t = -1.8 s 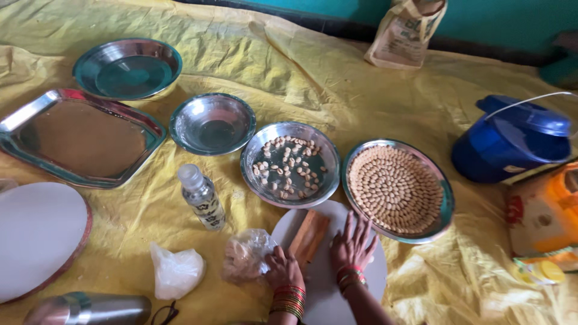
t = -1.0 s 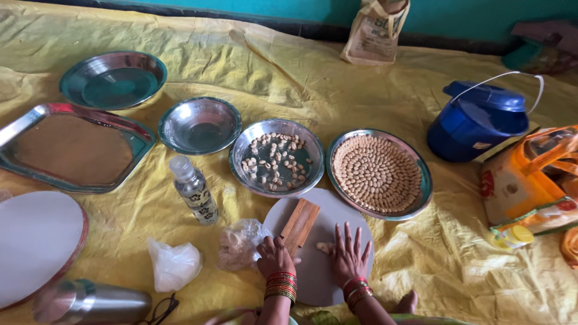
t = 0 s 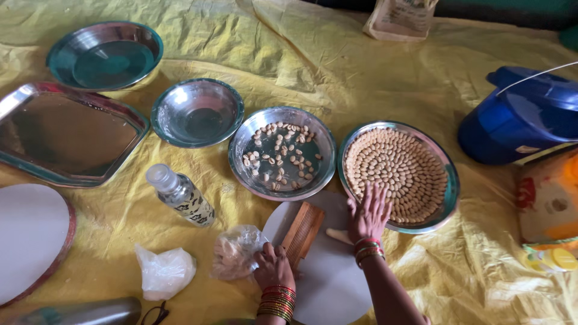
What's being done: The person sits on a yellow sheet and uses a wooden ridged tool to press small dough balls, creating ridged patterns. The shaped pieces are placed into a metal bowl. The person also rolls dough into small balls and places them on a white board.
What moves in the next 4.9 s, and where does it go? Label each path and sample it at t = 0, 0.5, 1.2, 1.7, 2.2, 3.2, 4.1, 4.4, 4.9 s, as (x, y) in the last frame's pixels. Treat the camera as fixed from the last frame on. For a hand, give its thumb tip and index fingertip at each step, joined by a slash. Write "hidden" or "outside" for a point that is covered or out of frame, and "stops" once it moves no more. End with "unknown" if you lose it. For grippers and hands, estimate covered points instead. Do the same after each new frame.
pale dough piece: (340, 236) (340, 265) (358, 270) (346, 255) (351, 262) (352, 270) (340, 262) (339, 261) (341, 272)
left hand: (288, 265)/(276, 253) (303, 281)/(279, 258) (329, 294)/(345, 266) (317, 278)/(330, 250) (324, 296)/(341, 257) (328, 305)/(336, 257) (334, 286)/(329, 260) (338, 273)/(332, 250) (338, 280)/(337, 270)
right hand: (351, 200)/(370, 182) (351, 257)/(371, 237) (374, 258)/(396, 242) (358, 235)/(378, 213) (368, 256)/(390, 238) (369, 275)/(375, 271) (343, 271)/(352, 258) (342, 266)/(341, 254) (348, 252)/(341, 268)

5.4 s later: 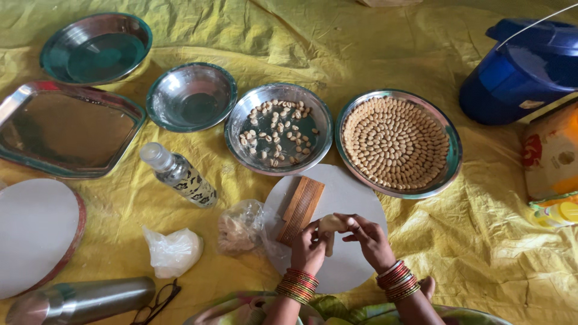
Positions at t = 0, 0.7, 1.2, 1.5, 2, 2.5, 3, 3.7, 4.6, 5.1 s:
pale dough piece: (332, 225) (327, 236) (331, 241) (333, 232) (332, 236) (334, 240) (329, 240) (336, 227) (338, 234) (340, 244)
left hand: (327, 233)/(326, 221) (321, 225)/(325, 225) (324, 230)/(330, 230) (340, 243)/(325, 217) (337, 245)/(325, 237) (327, 239)/(326, 234) (316, 232)/(321, 227) (332, 235)/(329, 225) (333, 241)/(326, 236) (336, 244)/(334, 244)
right hand: (350, 221)/(336, 216) (326, 258)/(325, 219) (333, 252)/(327, 222) (338, 241)/(333, 220) (338, 243)/(332, 227) (337, 233)/(332, 235) (341, 229)/(326, 234) (337, 241)/(333, 215) (341, 234)/(333, 234) (344, 227)/(339, 239)

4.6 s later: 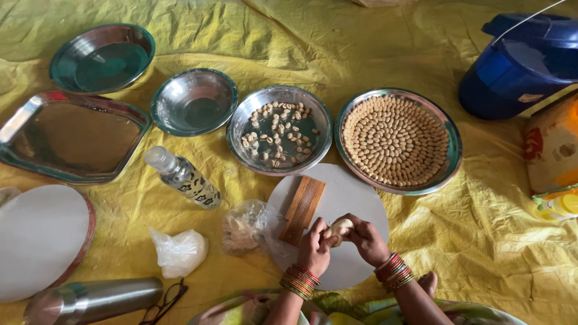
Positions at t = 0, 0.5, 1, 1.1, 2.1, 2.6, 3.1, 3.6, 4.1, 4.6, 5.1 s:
pale dough piece: (338, 228) (341, 239) (335, 225) (337, 225) (323, 229) (336, 239) (324, 233) (313, 237) (313, 242) (311, 245) (318, 255)
left hand: (333, 236)/(326, 231) (335, 238)/(334, 238) (328, 222)/(323, 233) (331, 224)/(327, 233) (332, 228)/(328, 212) (328, 223)/(329, 219) (315, 215)/(327, 223) (304, 213)/(319, 226) (307, 213)/(312, 232) (304, 213)/(307, 233) (316, 220)/(311, 237)
right hand: (341, 229)/(333, 229) (344, 223)/(340, 234) (332, 238)/(341, 206) (334, 236)/(341, 207) (329, 236)/(325, 217) (336, 226)/(328, 235) (326, 249)/(328, 226) (310, 259)/(312, 236) (315, 252)/(315, 241) (311, 258)/(313, 241) (323, 243)/(323, 238)

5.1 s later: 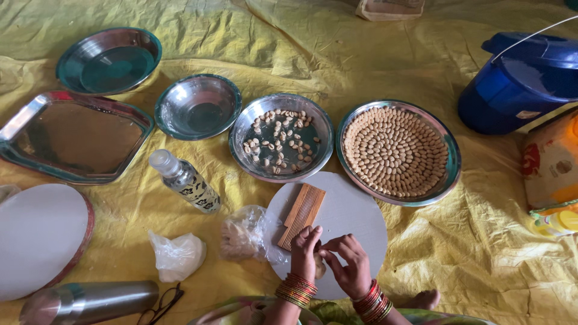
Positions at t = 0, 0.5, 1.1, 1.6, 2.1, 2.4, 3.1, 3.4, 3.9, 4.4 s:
pale dough piece: (319, 265) (359, 285) (343, 264) (331, 247) (336, 238) (342, 238) (323, 242) (325, 229) (330, 231) (315, 229)
left hand: (318, 229)/(312, 246) (386, 289)/(361, 247) (336, 235)/(312, 207) (314, 227)/(315, 218) (336, 236)/(341, 235) (343, 241)/(343, 238) (319, 227)/(323, 219) (309, 224)/(322, 212) (333, 236)/(331, 215) (320, 230)/(318, 222)
right hand: (324, 252)/(324, 248) (366, 227)/(337, 221) (335, 245)/(318, 246) (325, 254)/(320, 238) (334, 241)/(330, 238) (340, 238)/(335, 240) (331, 245)/(324, 223) (338, 237)/(343, 216) (338, 239)/(343, 229) (331, 239)/(327, 232)

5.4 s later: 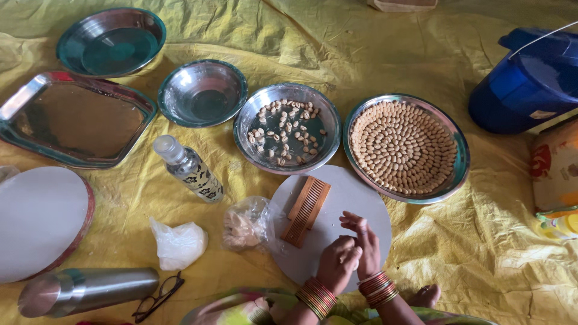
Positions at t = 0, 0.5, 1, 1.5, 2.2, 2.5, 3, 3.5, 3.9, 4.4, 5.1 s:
left hand: (361, 245)/(356, 253) (358, 241)/(337, 210) (318, 225)/(300, 201) (309, 219)/(343, 218) (331, 230)/(359, 235) (325, 225)/(357, 230) (292, 220)/(319, 226) (296, 220)/(321, 232) (327, 229)/(322, 214) (334, 226)/(337, 246) (371, 257)/(346, 222)
right hand: (364, 220)/(345, 214) (358, 232)/(328, 228) (337, 254)/(328, 246) (333, 251)/(327, 240) (341, 249)/(335, 245) (338, 251)/(333, 241) (318, 261)/(311, 244) (314, 279)/(312, 239) (330, 257)/(329, 236) (349, 233)/(347, 222) (360, 239)/(328, 229)

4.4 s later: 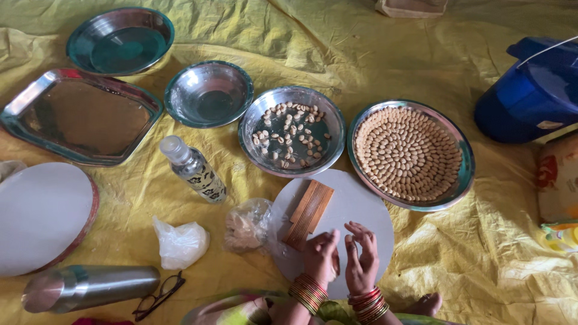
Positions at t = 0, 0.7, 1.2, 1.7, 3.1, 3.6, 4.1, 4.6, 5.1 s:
pale dough piece: (335, 264) hidden hidden hidden hidden hidden (347, 212) (347, 211) (343, 230)
left hand: (334, 230)/(336, 251) (370, 263)/(346, 227) (345, 239)/(331, 214) (336, 243)/(329, 235) (333, 282)/(324, 229) (344, 298)/(326, 226) (340, 303)/(328, 226) stops
right hand: (349, 238)/(347, 227) (359, 245)/(328, 233) (339, 242)/(331, 257) (348, 234)/(346, 256) (335, 237)/(349, 209) (333, 212)/(348, 184) (342, 179)/(363, 157) (343, 175)/(361, 152) (340, 210)/(358, 184)

